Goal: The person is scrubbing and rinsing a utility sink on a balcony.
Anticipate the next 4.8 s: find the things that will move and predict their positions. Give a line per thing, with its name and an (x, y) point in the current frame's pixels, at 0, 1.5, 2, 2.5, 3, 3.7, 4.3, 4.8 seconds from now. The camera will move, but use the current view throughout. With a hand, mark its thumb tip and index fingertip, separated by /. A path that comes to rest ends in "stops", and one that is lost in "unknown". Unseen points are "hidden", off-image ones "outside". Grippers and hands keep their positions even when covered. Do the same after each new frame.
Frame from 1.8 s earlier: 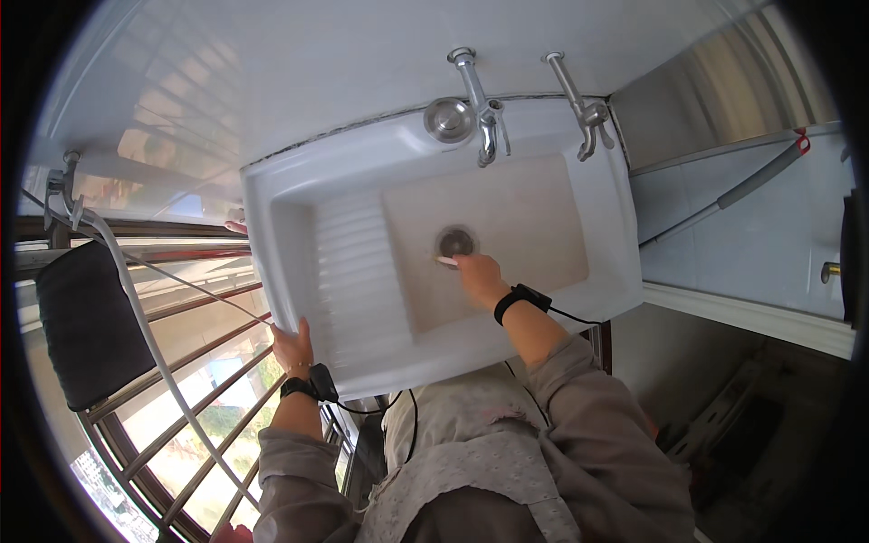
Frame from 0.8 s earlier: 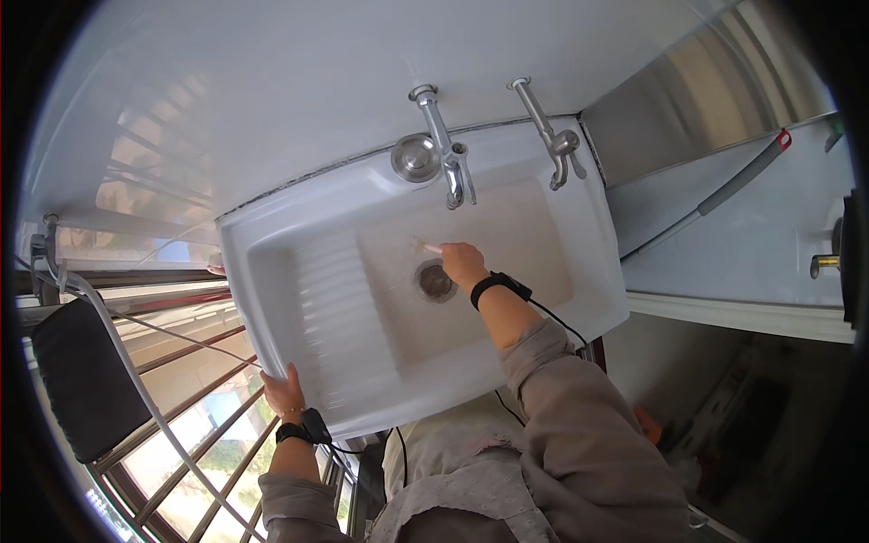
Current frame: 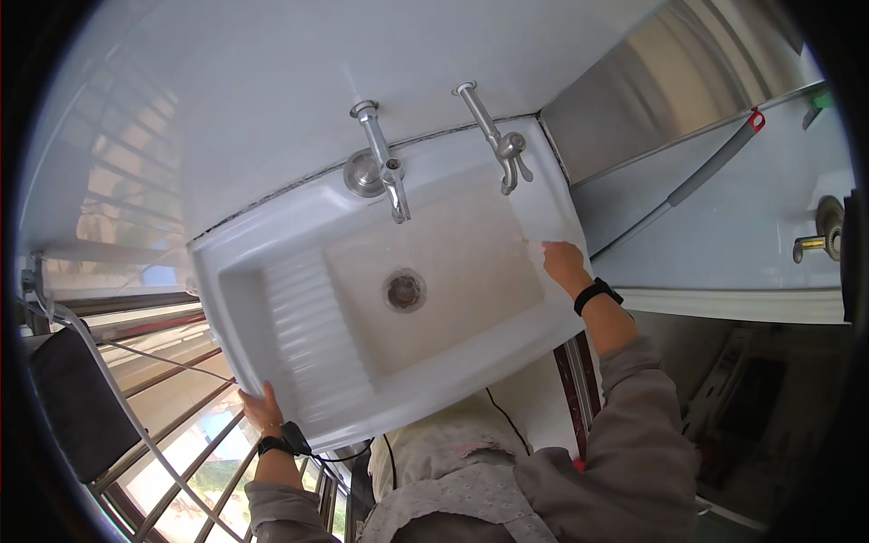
pink toothbrush: (539, 243) (544, 307) (513, 294) (473, 290) (452, 319) (462, 356) (507, 321) (479, 318)
left hand: (266, 383)/(239, 386) (263, 379)/(240, 382) (266, 380)/(240, 384) (267, 380)/(242, 383) (266, 379)/(244, 382) (296, 363)/(285, 355) (461, 300)/(451, 288) (433, 282)/(429, 283)
right hand: (548, 253)/(546, 247) (551, 306)/(557, 306) (505, 306)/(507, 307) (487, 298)/(481, 291) (451, 334)/(452, 332) (489, 373)/(474, 364) (531, 320)/(509, 336) (501, 321)/(487, 340)

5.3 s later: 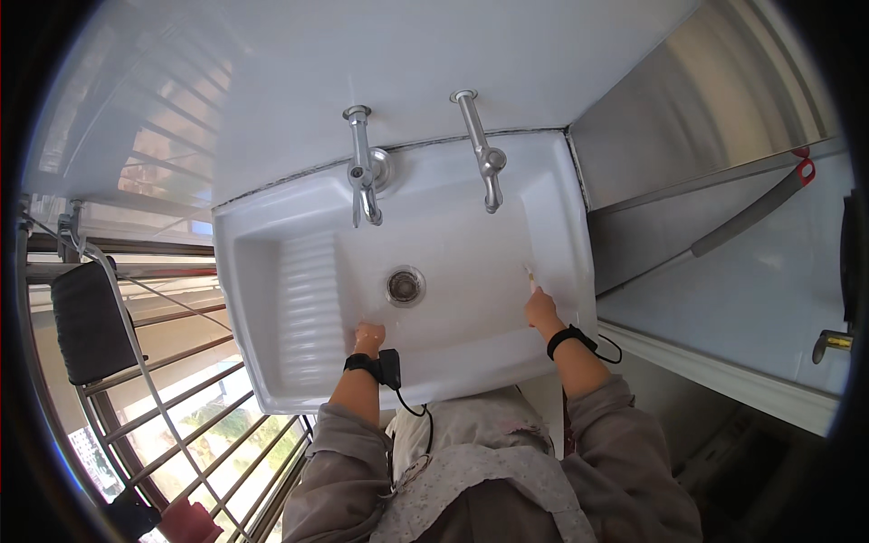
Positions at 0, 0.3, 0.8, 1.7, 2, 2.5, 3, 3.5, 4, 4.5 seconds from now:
pink toothbrush: (532, 284) (449, 306) (494, 295) (531, 286) (445, 333) (442, 301) (460, 304) (422, 330) (396, 333) (389, 340)
left hand: (385, 333)/(376, 328) (407, 323)/(398, 329) (345, 358)/(295, 329) stops
right hand: (528, 302)/(531, 300) (468, 315)/(464, 304) (505, 307)/(493, 294) (535, 300)/(531, 284) (466, 339)/(452, 329) (449, 304)/(451, 304) (465, 306)/(467, 307) (433, 328)/(435, 328) (406, 330)/(409, 329) (397, 337)/(397, 336)

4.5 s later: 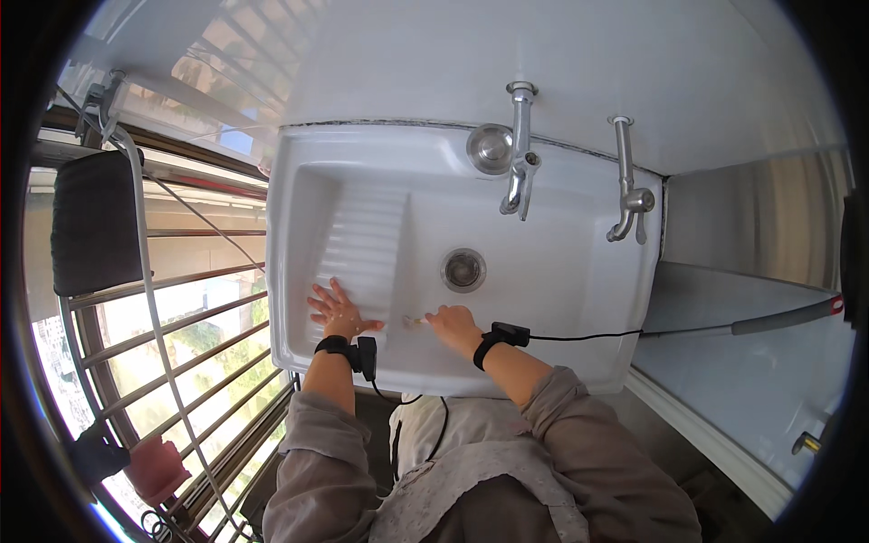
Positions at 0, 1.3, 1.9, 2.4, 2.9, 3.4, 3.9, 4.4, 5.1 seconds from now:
pink toothbrush: (425, 322) (583, 261) (589, 256) (537, 273) (507, 283) (508, 288) (549, 314) (575, 328) (503, 279)
right hand: (436, 321)/(435, 319) (576, 272)/(581, 257) (584, 266)/(587, 250) (539, 289)/(542, 268) (515, 298)/(517, 279) (516, 304)/(518, 282) (543, 326)/(541, 315) (576, 333)/(578, 336) (520, 295)/(512, 282)

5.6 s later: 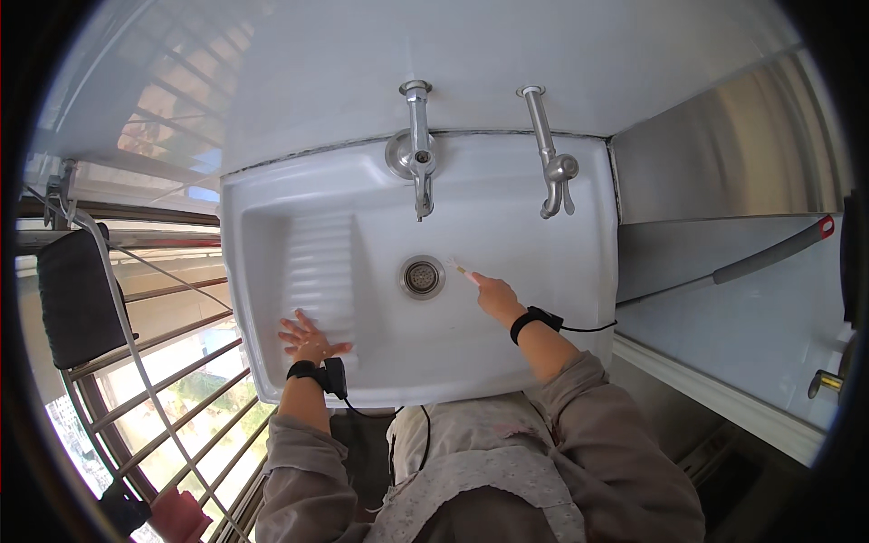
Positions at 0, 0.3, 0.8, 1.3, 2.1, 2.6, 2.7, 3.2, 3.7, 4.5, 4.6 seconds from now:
pink toothbrush: (471, 276) (485, 303) (452, 277) (394, 266) (452, 285) (431, 318) (442, 313) (452, 263) (430, 234) (471, 221) (474, 221)
chrome faucet lever handle: (420, 198) (420, 198) (420, 198) (420, 198) (420, 198) (420, 198) (420, 198) (439, 174) (454, 181) stops
right hand: (485, 291)/(475, 275) (501, 300)/(485, 297) (473, 283)/(461, 276) (414, 272)/(408, 270) (476, 292)/(478, 284) (427, 248)/(437, 215) (414, 223)/(422, 189) (444, 184)/(434, 160) (428, 235)/(431, 227) (475, 230)/(479, 224) (478, 228)/(481, 222)

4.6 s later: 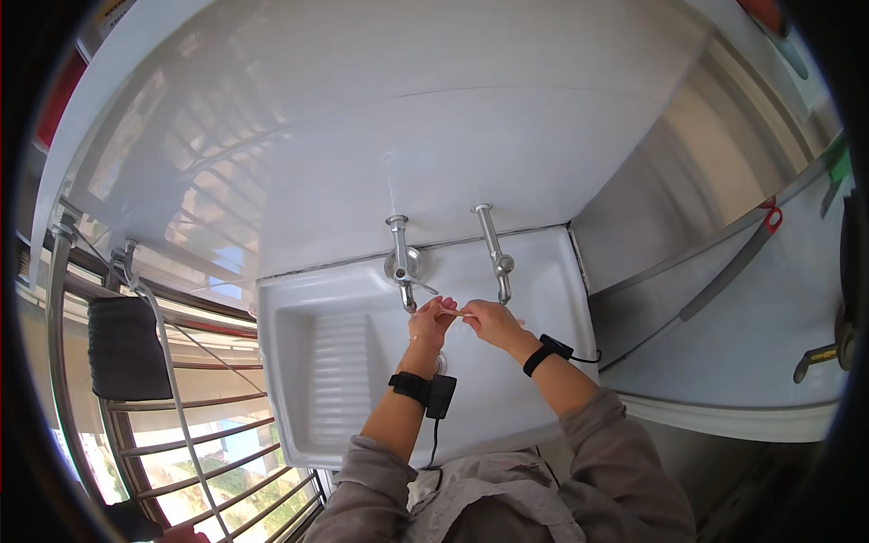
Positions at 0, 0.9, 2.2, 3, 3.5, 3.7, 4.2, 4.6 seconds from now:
pink toothbrush: (458, 312) (497, 256) (506, 256) stops
left hand: (434, 300)/(439, 297) (407, 327)/(411, 320) (357, 337)/(362, 321) (419, 310)/(428, 298) (334, 430)/(336, 421) (377, 364)/(387, 353) (385, 327)/(397, 315) (295, 366)/(282, 348)
right hand: (465, 318)/(468, 313) (493, 263)/(493, 252) (403, 302)/(386, 304) (438, 293)/(423, 299) (409, 330)/(399, 334) (446, 282)/(432, 286) (404, 320)/(394, 325) (504, 358)/(498, 348)

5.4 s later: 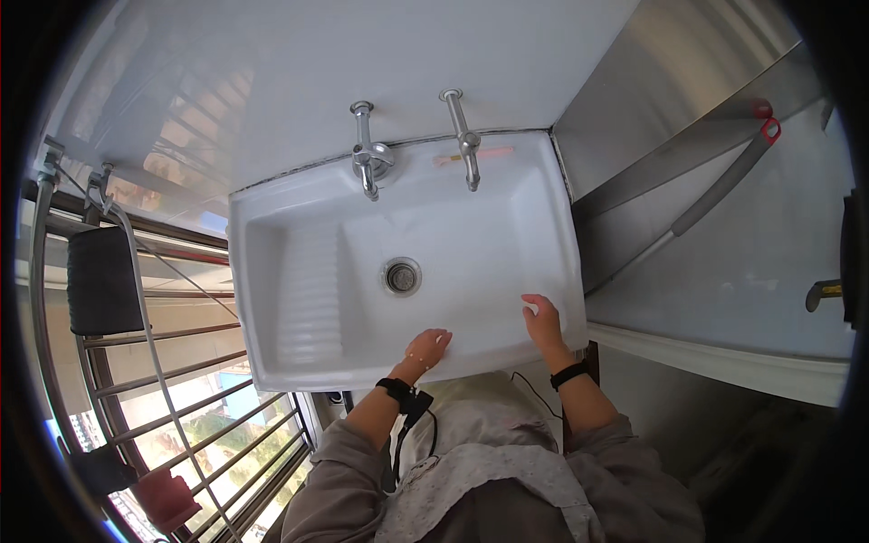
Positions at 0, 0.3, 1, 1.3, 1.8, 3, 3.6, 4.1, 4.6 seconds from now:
left hand: (446, 333)/(441, 329) (429, 303)/(419, 281) (505, 315)/(522, 294) (418, 275)/(408, 236) (495, 334)/(498, 336) (429, 310)/(428, 319) (469, 308)/(479, 271) (485, 328)/(500, 290) (452, 270)/(435, 228)
right hand: (531, 307)/(531, 297) (542, 338)/(538, 332) (543, 346)/(541, 338) stops

